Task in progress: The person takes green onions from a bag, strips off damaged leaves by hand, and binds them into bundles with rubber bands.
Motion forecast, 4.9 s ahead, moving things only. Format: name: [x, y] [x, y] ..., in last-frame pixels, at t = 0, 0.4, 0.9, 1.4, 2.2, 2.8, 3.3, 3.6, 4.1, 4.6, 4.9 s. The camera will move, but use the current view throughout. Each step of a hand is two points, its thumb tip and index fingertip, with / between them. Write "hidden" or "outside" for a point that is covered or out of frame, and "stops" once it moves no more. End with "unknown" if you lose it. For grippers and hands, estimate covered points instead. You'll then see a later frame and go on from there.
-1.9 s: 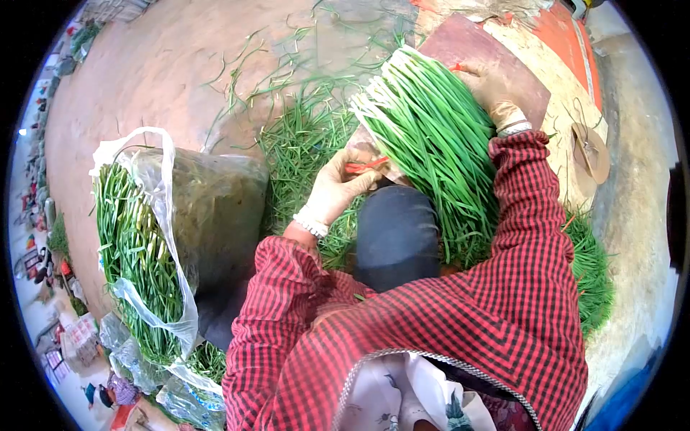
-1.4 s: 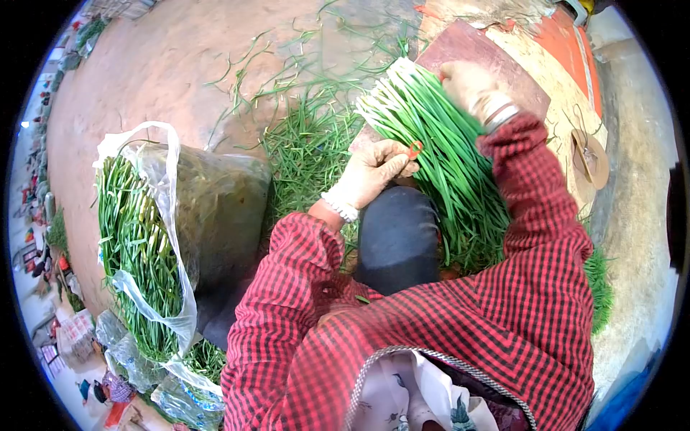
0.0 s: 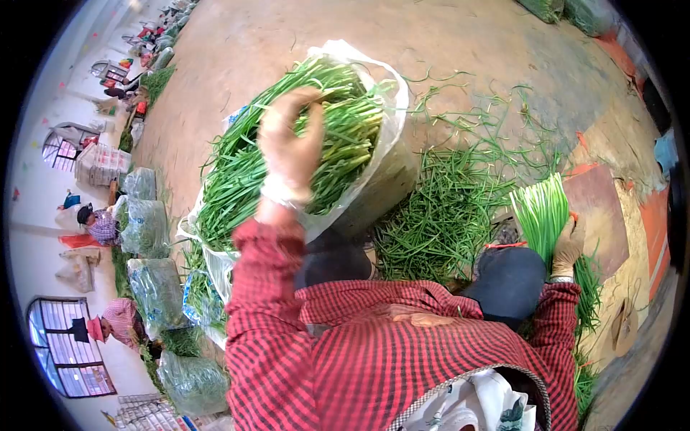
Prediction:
bunch of green onions: hidden [302, 91] [309, 95] [279, 101] [263, 117] [100, 194] [457, 234] [485, 250] [481, 235] [471, 212] [471, 213]
left hand: [319, 109]/[318, 94] [320, 106]/[294, 66] [329, 95]/[313, 68] [278, 97]/[276, 85] [294, 120]/[249, 83] [82, 214]/[75, 201] [414, 177]/[436, 176] [436, 218]/[467, 221] [457, 212]/[481, 213] [473, 230]/[489, 240] [444, 213]/[480, 235]
right hand: [572, 217]/[571, 213] [574, 220]/[574, 217] [576, 223]/[575, 217] [583, 198]/[587, 187] [241, 101]/[249, 87] [261, 121]/[284, 73] [458, 269]/[482, 192] [460, 239]/[463, 235] [465, 227]/[475, 227] [487, 219]/[498, 210] [479, 233]/[486, 220]

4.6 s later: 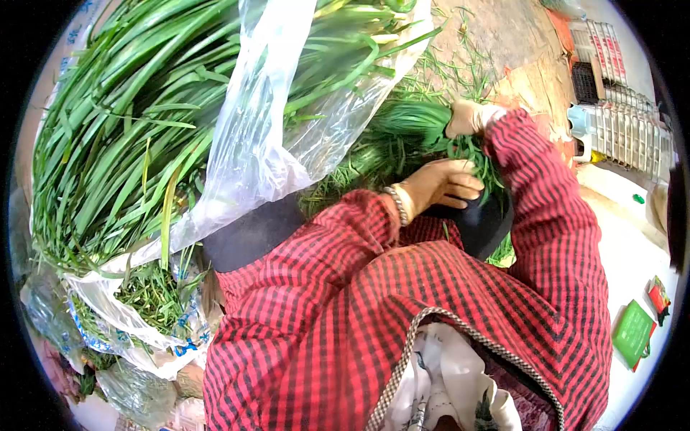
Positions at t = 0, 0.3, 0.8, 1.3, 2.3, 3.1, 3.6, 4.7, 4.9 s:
bunch of green onions: [426, 127] [447, 135] [448, 156] [534, 205] [374, 238] [374, 249] [416, 246] [402, 227] [393, 226]
left hand: [466, 163]/[474, 174] [421, 133]/[445, 159] [454, 187]/[454, 181] [428, 309]/[440, 254] [340, 357]/[347, 297] [359, 330]/[358, 286] [378, 339]/[378, 291] [346, 302]/[354, 270] [328, 294]/[346, 253]
right hand: [451, 141]/[458, 131] [459, 161]/[462, 146] [468, 198]/[447, 186] [552, 141]/[535, 111] [532, 100]/[517, 94] [463, 264]/[528, 207] [543, 124]/[530, 116] [538, 141]/[504, 147] [591, 148]/[569, 144]

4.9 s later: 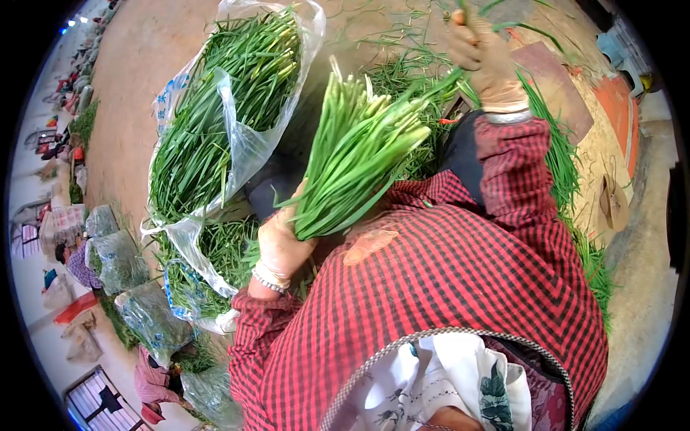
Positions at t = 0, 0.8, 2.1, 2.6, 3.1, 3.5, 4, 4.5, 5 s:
bunch of green onions: [350, 167] [352, 173] [352, 185] [355, 187] [355, 183] [350, 182] [345, 184] [345, 184] [350, 186]
left hand: [316, 228]/[307, 184] [317, 229]/[306, 182] [300, 236]/[309, 197] [307, 236]/[300, 199] [306, 231]/[310, 197] [302, 232]/[299, 195] [303, 233]/[295, 200] [299, 233]/[295, 199] [312, 237]/[306, 206]
right hand: [464, 7]/[445, 24] [382, 89]/[382, 94] [419, 83]/[425, 73] [405, 126]/[409, 131] [388, 136]/[384, 132] [417, 98]/[410, 92] [384, 148]/[370, 132] [439, 120]/[437, 111] [404, 131]/[396, 132]

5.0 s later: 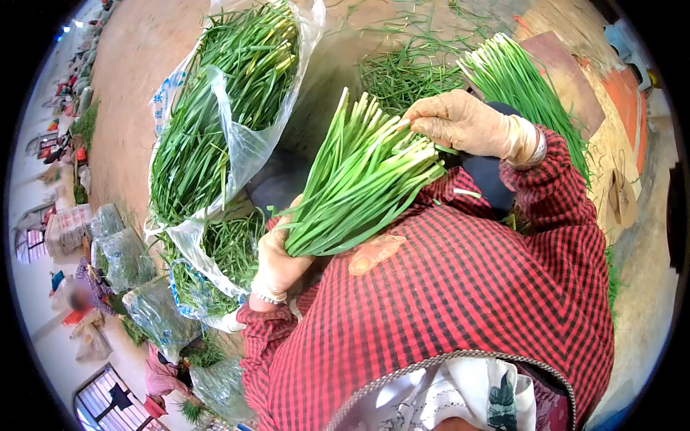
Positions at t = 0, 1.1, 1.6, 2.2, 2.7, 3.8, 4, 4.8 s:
bunch of green onions: [356, 185] [332, 178] [326, 188] [311, 167] [324, 177] [316, 153] [320, 150] [315, 168]
left hand: [317, 239]/[309, 208] [302, 237]/[289, 196] [301, 240]/[284, 199] [297, 242]/[309, 207] [305, 236]/[341, 214] [307, 234]/[335, 203] [315, 233]/[336, 209] [301, 248]/[320, 220]
right hand: [413, 130]/[404, 129] [432, 83]/[435, 84] [389, 124]/[374, 89] [443, 81]/[442, 55] [369, 145]/[314, 104] [434, 48]/[433, 44] [383, 103]/[397, 87] [436, 36]/[439, 36]

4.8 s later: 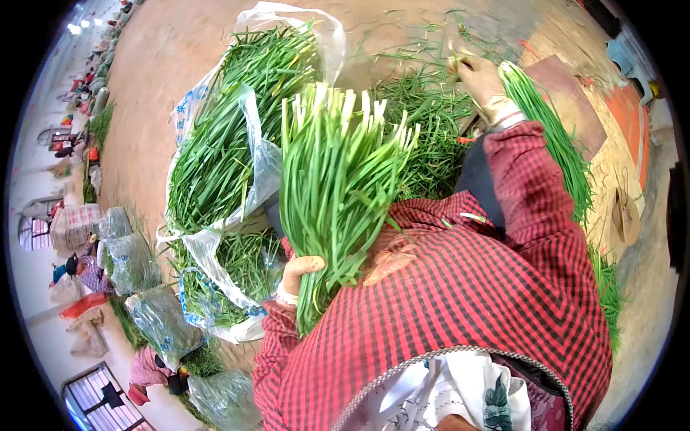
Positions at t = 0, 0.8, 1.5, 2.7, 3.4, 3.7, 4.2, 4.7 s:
bunch of green onions: [334, 189] [346, 189] [361, 195] [360, 194] [336, 171] [345, 180] [349, 169] [399, 114]
left hand: [318, 262]/[336, 237] [334, 259]/[342, 236] [340, 259]/[353, 235] [344, 254]/[359, 231] [310, 235]/[339, 219] [328, 232]/[359, 224] [325, 240]/[354, 217] [394, 182]/[372, 139]
right hand: [448, 67]/[450, 66] [386, 131]/[385, 119] [379, 123]/[373, 116] [395, 176]/[385, 163] [442, 123]/[438, 72] [391, 156]/[381, 156] [474, 47]/[465, 51] [439, 124]/[396, 119]

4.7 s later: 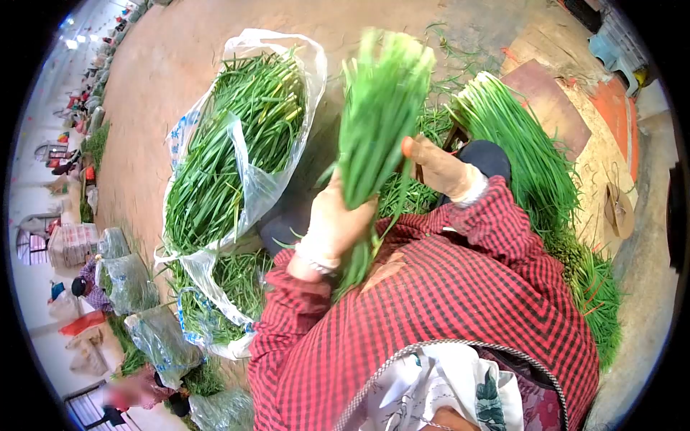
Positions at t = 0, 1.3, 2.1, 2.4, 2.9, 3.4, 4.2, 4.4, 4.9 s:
large stack of cleaned green onions: [526, 149] [526, 149] [526, 149] [526, 149] [526, 149] [526, 149] [514, 140] [512, 145] [515, 154]
bunch of green onions: [375, 135] [381, 163] [415, 157] [433, 149] [458, 119] [595, 115] [510, 125] [512, 128] [524, 137]
small bunch of green onions: hidden hidden hidden [380, 140] [300, 178] [226, 206] [278, 144] stops
red tying band: [449, 156] [449, 156] [449, 156] [449, 156] [449, 156] [449, 156] [449, 156] [473, 153] [522, 115]
left hand: [373, 199]/[352, 160] [352, 129]/[360, 102] [381, 99]/[378, 79] [377, 89]/[371, 71] [214, 125]/[222, 122] [164, 120]/[166, 113] [439, 104]/[440, 85] [480, 145]/[476, 134] [520, 118]/[520, 105]
right hand: [407, 143]/[371, 140] [333, 110]/[331, 82] [379, 90]/[377, 64] [415, 65]/[401, 50] [517, 37]/[498, 29] unknown

